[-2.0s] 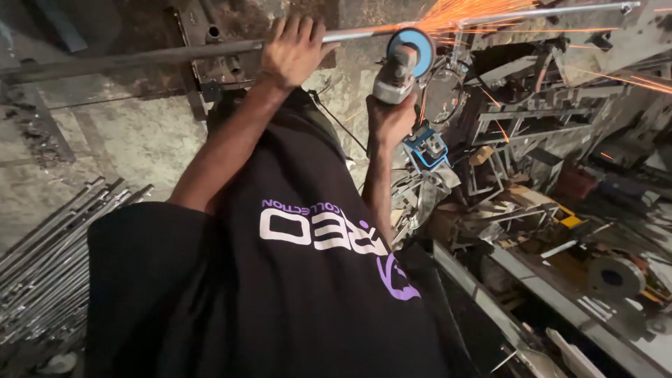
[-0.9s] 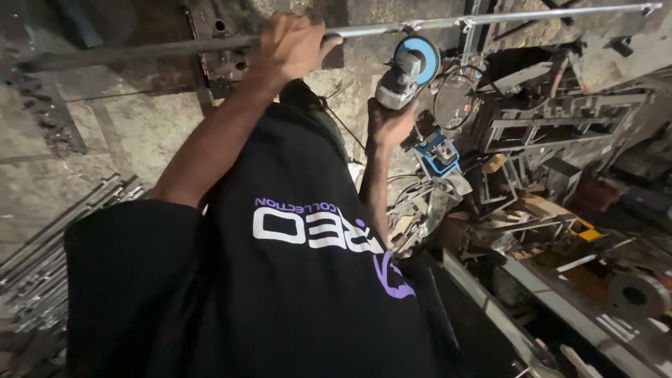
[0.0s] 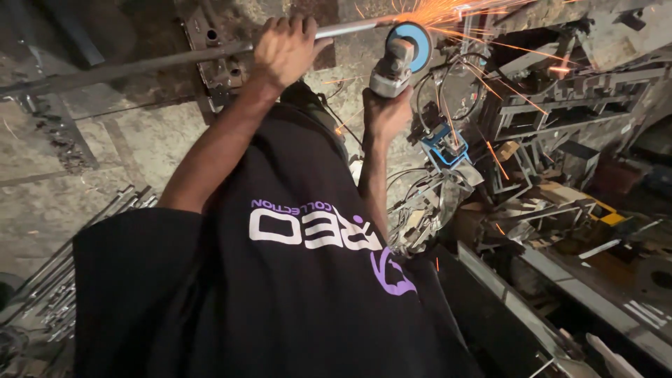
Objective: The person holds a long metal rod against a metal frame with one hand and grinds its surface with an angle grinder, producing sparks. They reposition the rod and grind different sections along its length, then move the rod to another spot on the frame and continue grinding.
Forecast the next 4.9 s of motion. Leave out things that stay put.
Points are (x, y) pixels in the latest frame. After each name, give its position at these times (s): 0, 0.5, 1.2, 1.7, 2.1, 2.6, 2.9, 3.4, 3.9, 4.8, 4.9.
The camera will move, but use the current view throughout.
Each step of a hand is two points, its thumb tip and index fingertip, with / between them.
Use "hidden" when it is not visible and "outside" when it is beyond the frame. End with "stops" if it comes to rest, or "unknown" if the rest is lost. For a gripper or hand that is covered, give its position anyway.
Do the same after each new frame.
angle grinder with blue disc: (393, 71) (394, 87) (390, 76) (392, 96) (391, 77) (399, 88) (395, 79) (401, 80) (413, 88) stops
left hand: (328, 42)/(307, 22) (328, 38)/(304, 17) (319, 38)/(295, 22) (321, 37)/(301, 19) (321, 36)/(300, 19) (320, 34)/(297, 20) (319, 33)/(299, 15) (318, 33)/(297, 20) (294, 32)/(291, 10) (303, 39)/(284, 14) (307, 39)/(283, 18)
right hand: (370, 87)/(396, 88) (369, 100)/(398, 91) (367, 90)/(387, 83) (371, 107)/(388, 98) (369, 91)/(382, 88) (379, 103)/(385, 93) (376, 99)/(379, 82) (384, 97)/(388, 82) (406, 108)/(399, 91) (419, 96)/(400, 92) (418, 97)/(399, 89)

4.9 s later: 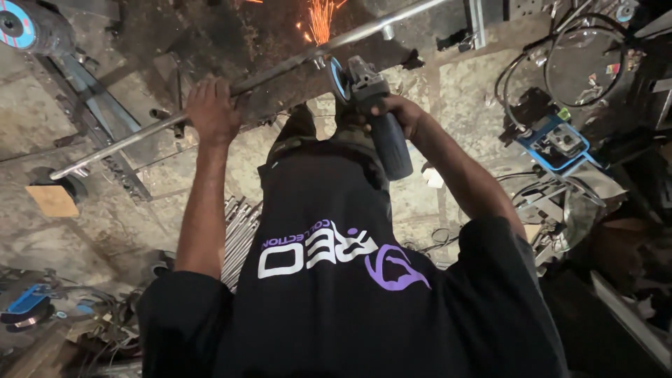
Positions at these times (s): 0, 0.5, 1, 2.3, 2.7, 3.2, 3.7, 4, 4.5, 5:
angle grinder with blue disc: (374, 103) (372, 102) (370, 108) (372, 87) (372, 85) (374, 83) (376, 85) (389, 115) (381, 91) (380, 88)
long metal rod with short stubs: (284, 66) (284, 63) (284, 68) (323, 53) (319, 59) (322, 62) (322, 60) (322, 59) (321, 63) (321, 65)
left hand: (251, 93)/(225, 84) (249, 91)/(225, 80) (253, 93)/(227, 87) (304, 65)/(289, 79) (306, 71)/(284, 82) (308, 75)/(288, 84) (308, 73)/(290, 80) (309, 72)/(289, 78) (310, 79)/(288, 66) (314, 79)/(291, 72)
right hand: (376, 111)/(360, 107) (377, 113)/(357, 111) (368, 112)/(354, 113) (351, 101)/(380, 93) (351, 99)/(378, 92) (353, 96)/(381, 91) (356, 100)/(384, 90) (363, 127)/(391, 116) (358, 104)/(386, 101) (358, 104)/(386, 102)

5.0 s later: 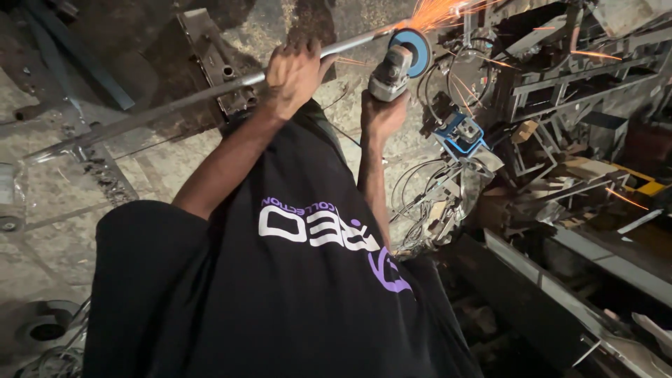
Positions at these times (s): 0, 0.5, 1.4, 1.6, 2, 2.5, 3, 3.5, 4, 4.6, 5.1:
angle grinder with blue disc: (392, 77) (393, 101) (384, 75) (382, 78) (387, 88) (373, 73) (371, 71) (371, 75) (370, 78) (375, 77) (384, 103)
long metal rod with short stubs: (346, 44) (349, 41) (346, 41) (346, 39) (343, 40) (343, 42) (341, 42) (338, 38) (334, 39) (337, 39) (328, 34)
left hand: (337, 57)/(311, 46) (335, 55)/(312, 43) (335, 54)/(315, 39) (333, 54)/(314, 41) (330, 57)/(315, 41) (328, 56)/(315, 39) (325, 57)/(314, 39) (322, 52)/(309, 31) (320, 54)/(307, 34) (322, 56)/(308, 38) (315, 51)/(298, 42)
right hand: (369, 89)/(395, 91) (369, 114)/(393, 109) (365, 92)/(389, 92) (362, 97)/(387, 93) (370, 107)/(396, 93) (362, 95)/(383, 93) (362, 92)/(380, 88) (357, 99)/(379, 93) (357, 100)/(374, 94) (363, 100)/(381, 90) (365, 116)/(373, 114)

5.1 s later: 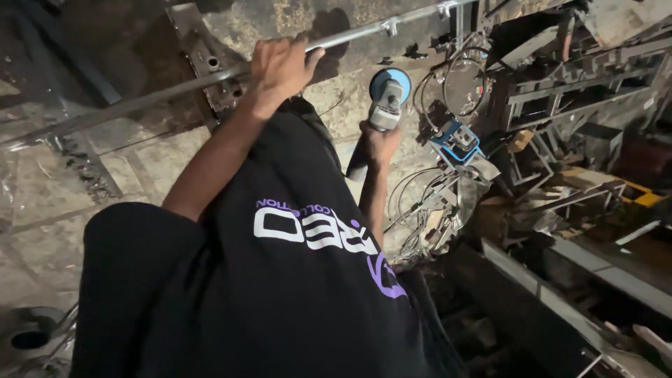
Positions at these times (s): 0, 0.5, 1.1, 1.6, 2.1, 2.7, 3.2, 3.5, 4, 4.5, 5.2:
angle grinder with blue disc: (384, 111) (388, 115) (385, 105) (400, 86) (389, 59) (384, 52) (382, 46) (384, 49) (396, 93) (391, 68) (381, 55)
long metal rod with short stubs: (335, 40) (329, 43) (323, 42) (322, 38) (322, 38) (324, 39) (326, 44) (327, 41) (324, 39) (324, 45) (323, 50)
left hand: (321, 54)/(304, 46) (313, 50)/(287, 65) (297, 55)/(278, 34) (301, 50)/(279, 52) (307, 50)/(283, 48) (311, 51)/(284, 39) (312, 54)/(283, 58) (313, 51)/(287, 50) (312, 53)/(289, 52) (313, 57)/(289, 61) (298, 49)/(268, 24)
right hand: (365, 123)/(372, 122) (370, 132)/(373, 118) (369, 125)/(373, 109) (377, 100)/(397, 87) (367, 75)/(392, 66) (364, 69)/(393, 60) (362, 63)/(389, 59) (363, 68)/(392, 57) (373, 102)/(395, 95) (369, 79)/(393, 72) (363, 72)/(389, 63)

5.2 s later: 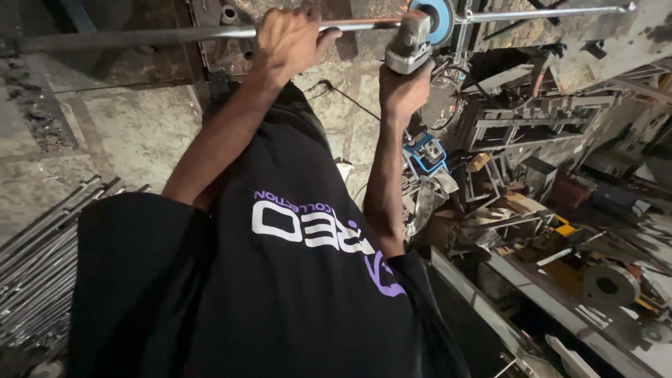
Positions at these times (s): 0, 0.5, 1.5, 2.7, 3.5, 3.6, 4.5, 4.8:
angle grinder with blue disc: (412, 46) (413, 46) (416, 118) (420, 78) (415, 78) (414, 82) (422, 109) (417, 104)
long metal rod with short stubs: (353, 25) (357, 23) (372, 17) (379, 31) (371, 27) stops
left hand: (324, 16)/outside (341, 33)/(313, 16) (348, 28)/(332, 0) (355, 12)/(330, 13) outside/(315, 17) outside/(312, 18) (331, 1)/(324, 18) outside/(335, 1)
right hand: (388, 60)/(418, 58) (392, 58)/(422, 61) (394, 132)/(402, 121) (399, 102)/(406, 84) (395, 105)/(401, 90) (394, 108)/(404, 91) (405, 124)/(413, 107) (395, 124)/(402, 109)

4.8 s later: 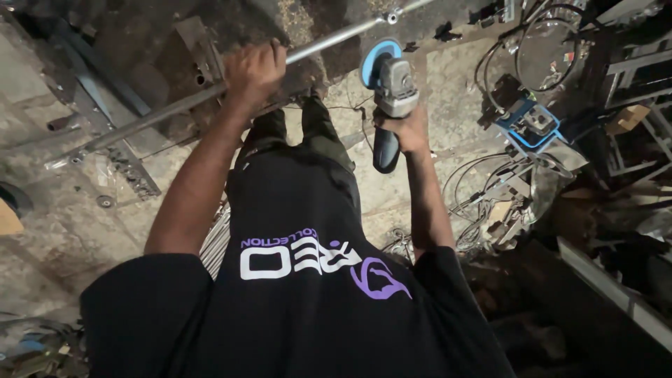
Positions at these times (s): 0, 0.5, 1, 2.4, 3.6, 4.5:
angle grinder with blue disc: (394, 94) (384, 74) (382, 68) (388, 68) (399, 76) (397, 65)
long metal rod with short stubs: (315, 47) (314, 47) (313, 44) (309, 41) (326, 41) (339, 45)
left hand: (272, 43)/(271, 47) (280, 44)/(266, 61) (277, 38)/(263, 55) (275, 42)/(267, 45) (298, 64)/(289, 51) (296, 66)/(295, 65)
right hand: (379, 123)/(381, 106) (374, 108)/(374, 86) (375, 102)/(376, 81) (383, 100)/(384, 82) (388, 104)/(385, 86) (381, 95)/(382, 75)

